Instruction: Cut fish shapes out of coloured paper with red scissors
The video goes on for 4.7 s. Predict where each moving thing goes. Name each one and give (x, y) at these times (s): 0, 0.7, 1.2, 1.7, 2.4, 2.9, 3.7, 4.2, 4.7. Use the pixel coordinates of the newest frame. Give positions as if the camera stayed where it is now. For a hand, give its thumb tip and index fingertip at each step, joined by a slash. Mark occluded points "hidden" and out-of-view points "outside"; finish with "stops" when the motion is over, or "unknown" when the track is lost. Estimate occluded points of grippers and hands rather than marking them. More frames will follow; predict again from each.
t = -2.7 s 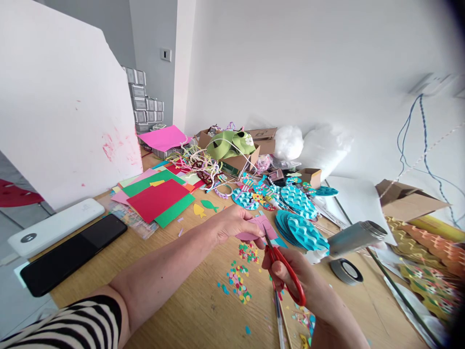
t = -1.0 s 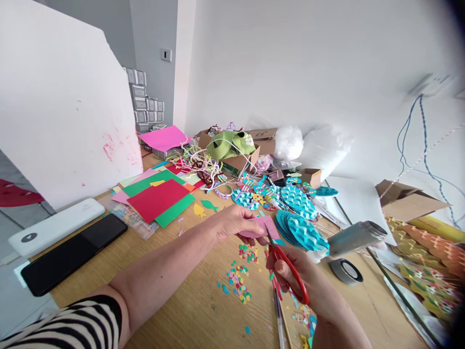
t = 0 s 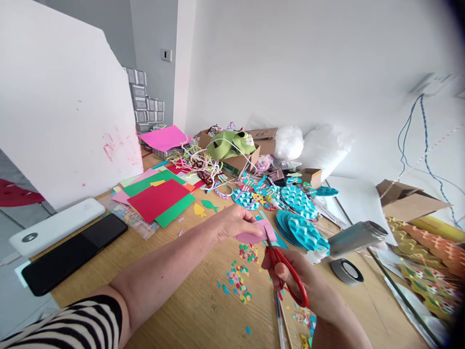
small pink paper piece: (258, 232) (258, 232) (259, 229) (264, 236) (263, 238) (262, 235) (269, 235) (270, 238) (272, 241)
left hand: (266, 235)/(261, 236) (267, 234)/(261, 233) (270, 229)/(265, 221) (271, 228)/(263, 222) (272, 225)/(262, 226) (267, 222)/(258, 225) (271, 218)/(260, 222) (272, 220)/(261, 221) (276, 228)/(262, 228)
right hand: (276, 264)/(271, 275) (276, 263)/(274, 276) (276, 260)/(272, 273) (278, 252)/(275, 272) (275, 253)/(273, 274) (273, 257)/(271, 275) (263, 267)/(271, 272) (256, 273)/(273, 278) (257, 269)/(263, 263)

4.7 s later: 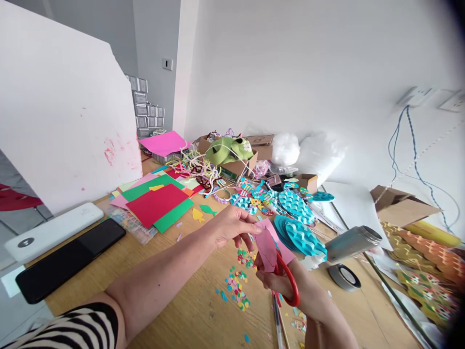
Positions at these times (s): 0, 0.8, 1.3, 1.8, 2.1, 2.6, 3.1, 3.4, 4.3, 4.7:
right hand: (255, 274)/(261, 268) (284, 262)/(270, 278) (280, 264)/(269, 279) (280, 263)/(266, 273) (280, 265)/(271, 279) (277, 266)/(275, 279) (279, 266)/(273, 279) (279, 268)/(275, 283) (280, 266)/(274, 279) (281, 264)/(272, 282)

